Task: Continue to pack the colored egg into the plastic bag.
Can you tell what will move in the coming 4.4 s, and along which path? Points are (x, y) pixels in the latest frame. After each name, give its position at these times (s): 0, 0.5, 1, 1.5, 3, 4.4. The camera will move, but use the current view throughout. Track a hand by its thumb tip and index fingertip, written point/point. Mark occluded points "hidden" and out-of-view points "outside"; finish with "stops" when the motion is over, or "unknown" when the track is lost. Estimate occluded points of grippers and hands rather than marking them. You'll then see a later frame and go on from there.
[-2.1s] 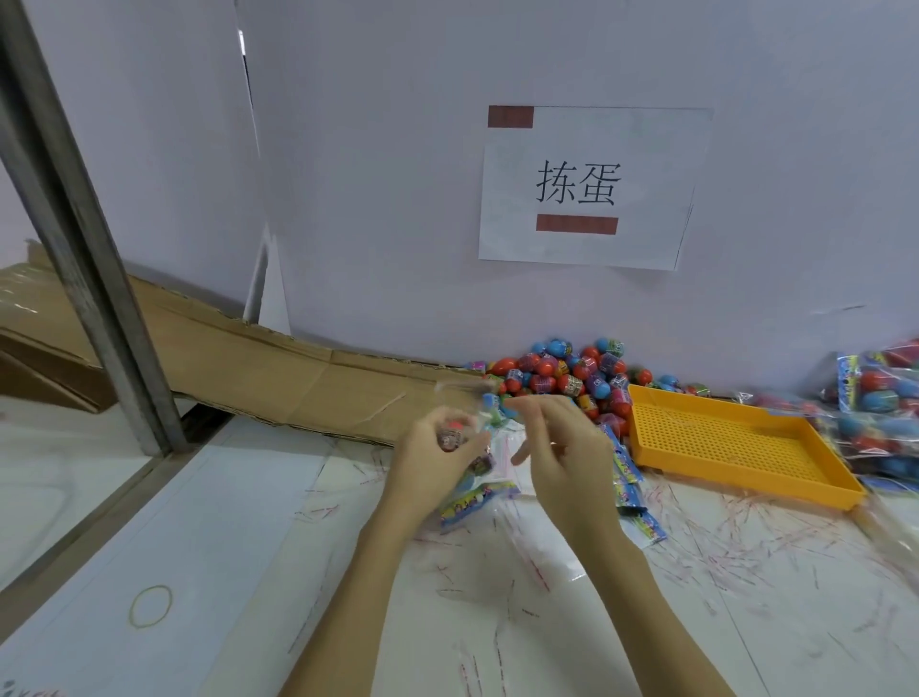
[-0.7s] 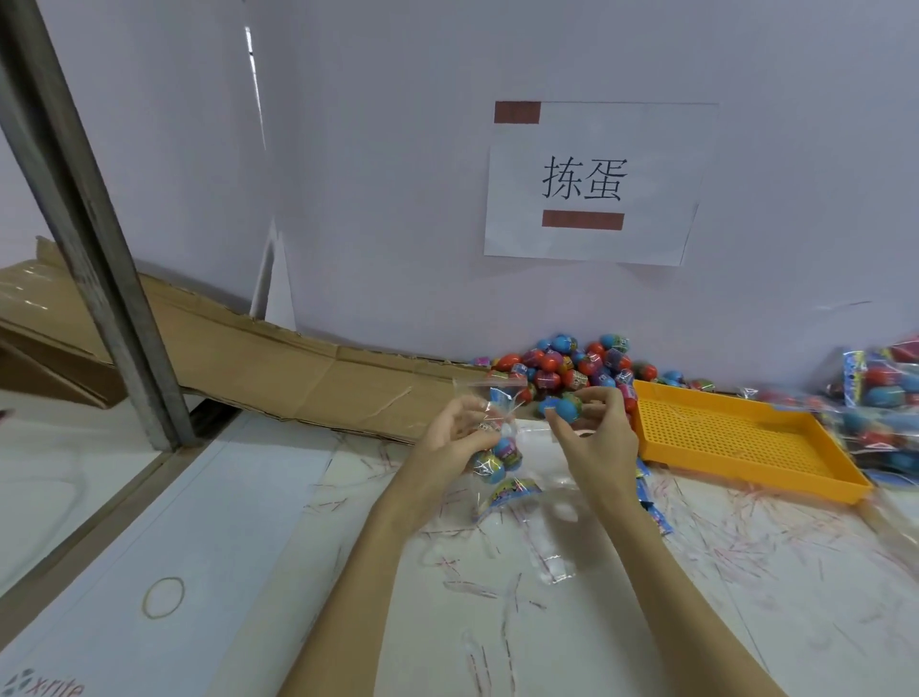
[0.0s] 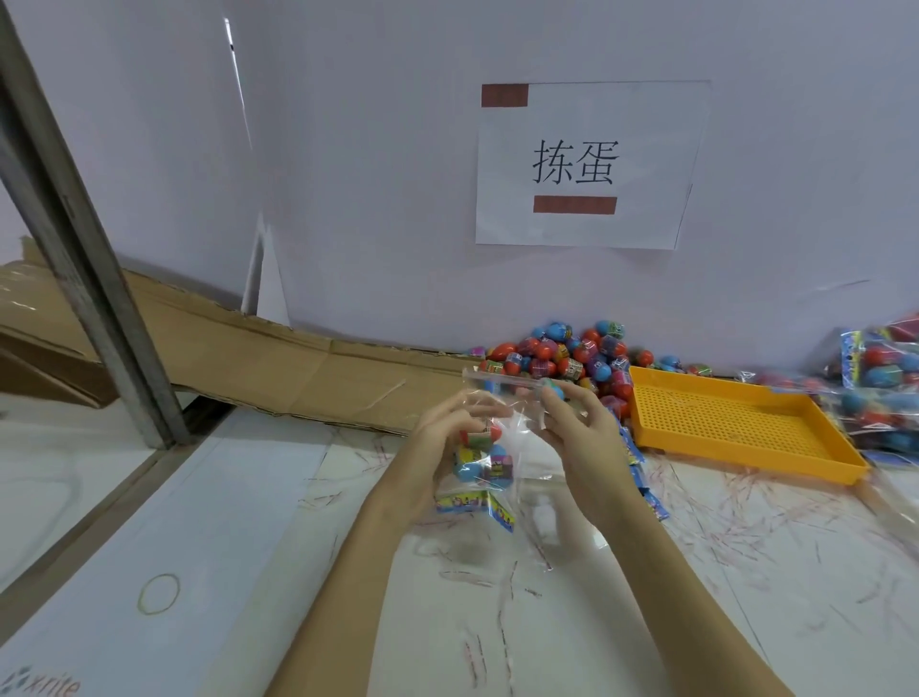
clear plastic bag of colored eggs: (485, 453) (493, 462) (489, 476) (500, 441) (497, 450) (480, 431)
blue toy egg: (554, 394) (572, 389) (590, 384) (571, 377) (537, 392) (487, 408)
left hand: (484, 428)/(505, 407) (498, 436)/(523, 417) (500, 439)/(519, 426) (509, 419)/(510, 413) (484, 399)/(509, 396) (469, 386)/(480, 383)
right hand: (541, 387)/(547, 381) (538, 391)/(539, 396) (604, 369)/(590, 379) (582, 364)/(572, 364) (530, 404)/(535, 383) (484, 430)/(507, 368)

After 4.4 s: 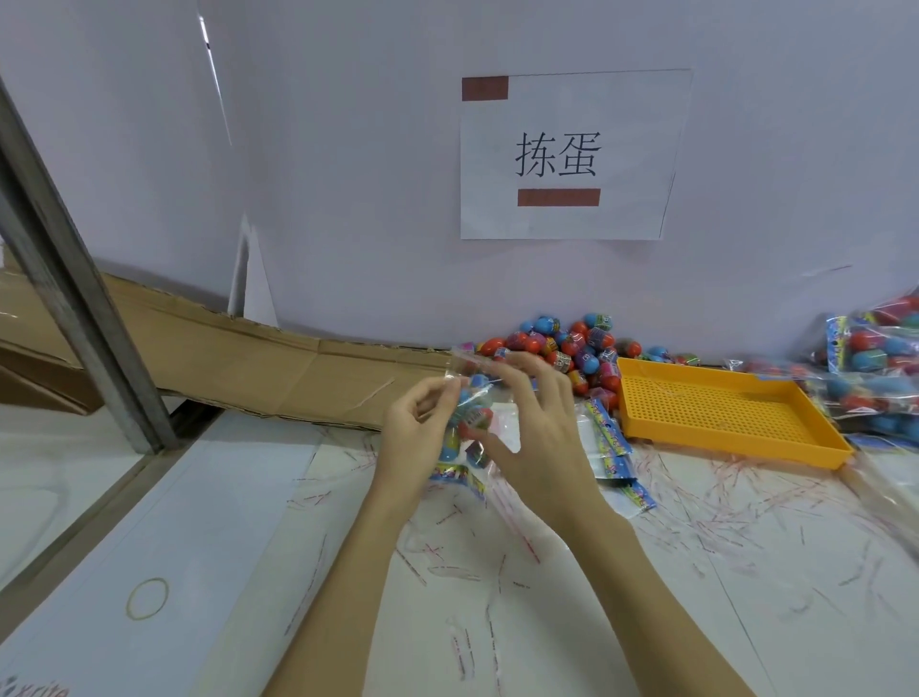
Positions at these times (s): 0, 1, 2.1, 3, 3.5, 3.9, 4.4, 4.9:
clear plastic bag of colored eggs: (467, 427) (474, 437) (491, 447) (473, 432) (492, 472) (494, 487) (486, 494) (485, 493)
blue toy egg: (472, 404) (472, 417) (475, 423) (463, 416) hidden hidden hidden hidden
left hand: (454, 382)/(465, 379) (466, 394)/(472, 398) (461, 394)/(469, 398) (434, 380)/(441, 386) (481, 402)/(486, 396) (493, 416)/(497, 414) (495, 421)/(502, 421) (489, 418)/(495, 421)
right hand: (471, 426)/(491, 364) (464, 433)/(468, 432) (519, 387)/(506, 400) (549, 417)/(525, 394) (495, 402)/(492, 386) (500, 409)/(496, 402) (502, 415)/(498, 413) (501, 410)/(495, 404)

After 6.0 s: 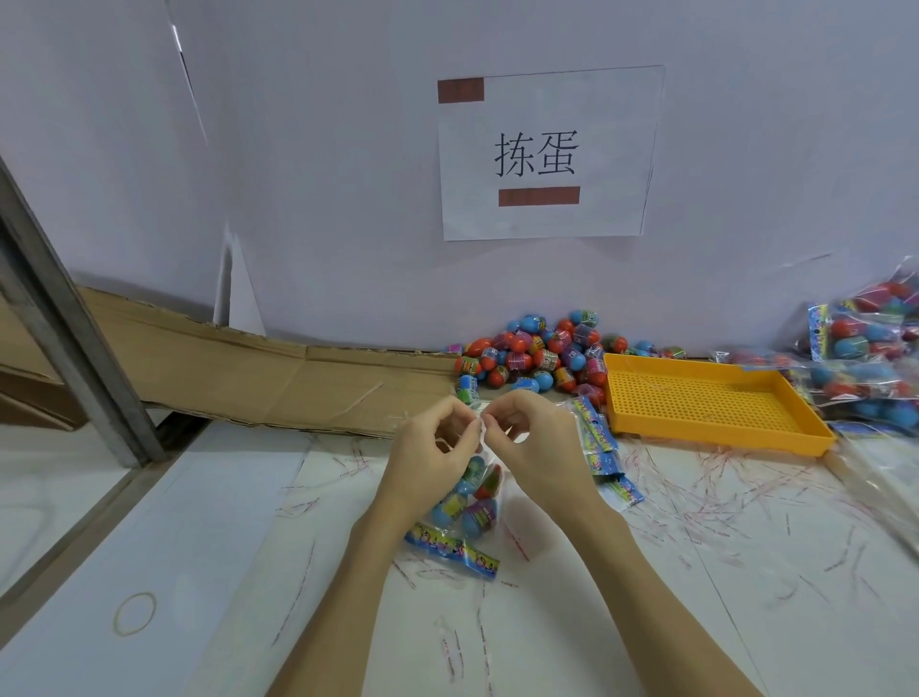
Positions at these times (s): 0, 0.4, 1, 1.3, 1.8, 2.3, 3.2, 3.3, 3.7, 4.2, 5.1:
clear plastic bag of colored eggs: (467, 503) (452, 476) (427, 435) (447, 438) (472, 442) (483, 454) (481, 463) (481, 465) (479, 462) (477, 471) (471, 427)
left hand: (479, 423)/(479, 427) (443, 402)/(446, 415) (386, 381)/(394, 382) (413, 384)/(419, 384) (437, 384)/(446, 385) (451, 409)/(451, 399) (434, 427)/(450, 413) (424, 423)/(449, 414) (449, 424)/(447, 410) (465, 414)/(468, 408) (435, 386)/(439, 407)
right hand: (485, 420)/(482, 419) (522, 411)/(526, 412) (534, 419)/(549, 430) (556, 404)/(538, 394) (501, 402)/(491, 400) (514, 401)/(505, 398) (521, 423)/(509, 415) (525, 424)/(508, 417) (505, 425)/(504, 416) (491, 408)/(485, 389) (499, 397)/(488, 405)

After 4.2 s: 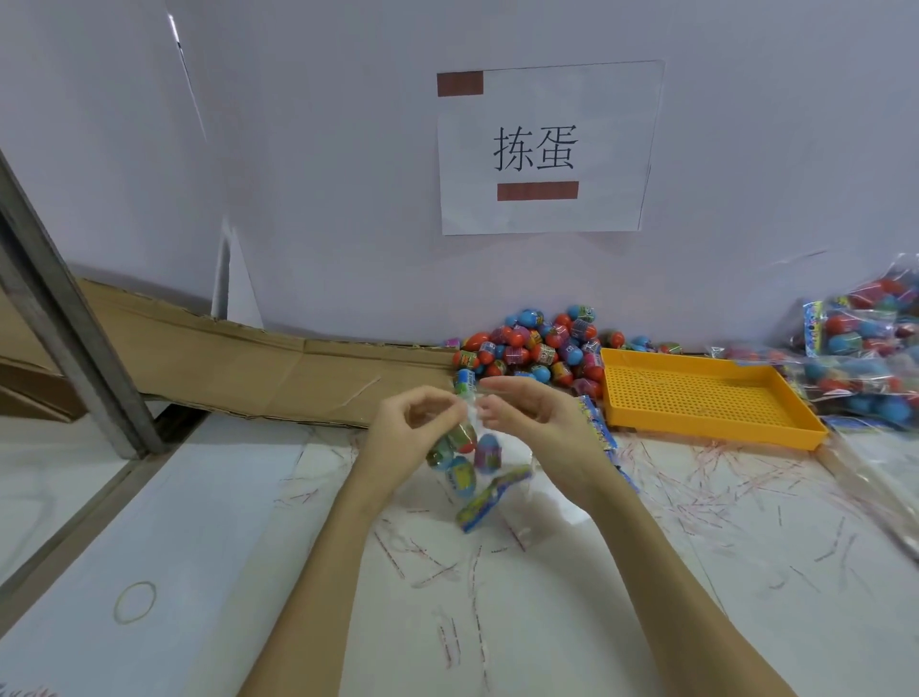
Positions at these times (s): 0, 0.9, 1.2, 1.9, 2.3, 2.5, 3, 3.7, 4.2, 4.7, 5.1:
clear plastic bag of colored eggs: (474, 463) (469, 420) (459, 408) (456, 395) (461, 428) (458, 420) (455, 414) (467, 413) (464, 412) (466, 416) (457, 417)
left hand: (463, 407)/(465, 401) (433, 379)/(437, 399) (420, 380)/(428, 398) (426, 363)/(431, 377) (430, 380)/(437, 396) (422, 375)/(429, 385) (408, 368)/(416, 399) (439, 377)/(446, 372) (427, 366)/(433, 375) stops
right hand: (488, 401)/(482, 382) (496, 390)/(485, 398) (498, 403)/(489, 415) (498, 387)/(483, 396) (488, 393)/(474, 411) (494, 389)/(474, 394) (472, 417)/(463, 410) (500, 386)/(475, 403) (479, 427)/(484, 381) (500, 386)/(475, 392) (469, 455)/(466, 404)

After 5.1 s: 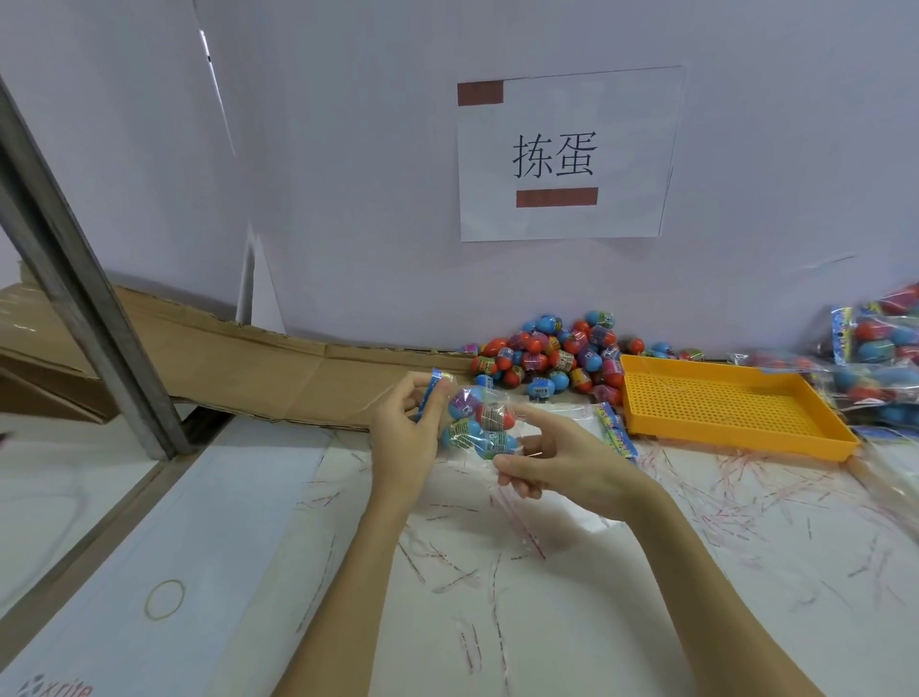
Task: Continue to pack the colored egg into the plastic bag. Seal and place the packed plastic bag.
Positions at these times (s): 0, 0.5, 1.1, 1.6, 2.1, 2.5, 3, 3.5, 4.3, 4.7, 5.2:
clear plastic bag of colored eggs: (477, 423) (838, 253) hidden hidden hidden hidden hidden hidden hidden hidden hidden
empty clear plastic bag with blue header: hidden (560, 437) (560, 437) (539, 434) (530, 416) (539, 430) (489, 438) (486, 433) (509, 421) (502, 399) (484, 409)
left hand: (448, 379)/(452, 384) (409, 366)/(445, 385) (564, 457)/(563, 454) (430, 403)/(405, 356) (501, 408)/(488, 388) (503, 410)/(504, 411) (477, 397)/(485, 404) (480, 389)/(478, 412) (506, 421)/(506, 412) (487, 396)/(494, 412) (488, 399)/(482, 378)
right hand: (489, 461)/(486, 410) (713, 339)/(654, 307) (583, 369)/(532, 373) (519, 475)/(519, 447) (540, 391)/(533, 387) (568, 371)/(557, 363) (539, 385)/(545, 373) (506, 393)/(516, 362) (585, 382)/(551, 395) (551, 375)/(538, 371) (535, 387)/(541, 373)

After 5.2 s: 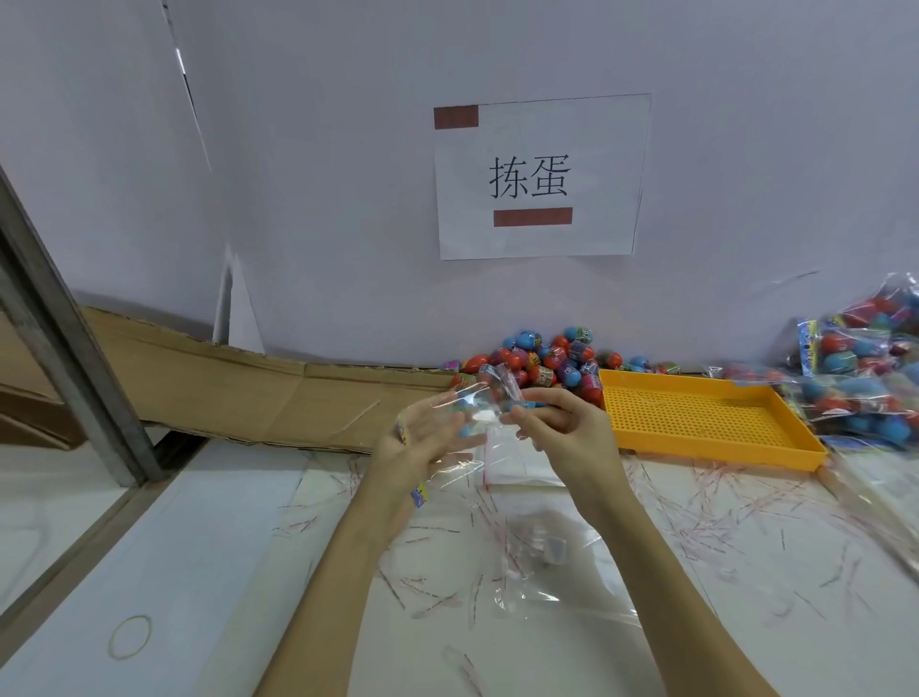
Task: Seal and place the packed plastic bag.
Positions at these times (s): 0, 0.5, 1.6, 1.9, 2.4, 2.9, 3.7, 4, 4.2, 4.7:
empty clear plastic bag with blue header: (462, 428) (460, 428) (454, 444) (454, 456) (459, 441) (463, 435) (463, 434) (453, 437) (417, 426) (436, 440)
left hand: (466, 418)/(461, 396) (486, 431)/(460, 403) (466, 437)/(459, 443) (480, 445)/(460, 419) (461, 432)/(448, 433) (467, 432)/(462, 423) (493, 469)/(452, 368) (453, 447)/(455, 409) (432, 420)/(415, 397) (454, 435)/(432, 410)
right hand: (513, 405)/(519, 391) (502, 408)/(481, 433) (474, 441)/(471, 439) (501, 428)/(495, 454) (517, 412)/(496, 416) (500, 423)/(475, 430) (489, 430)/(466, 413) (468, 434)/(450, 434) (509, 402)/(499, 380) (514, 401)/(512, 384)

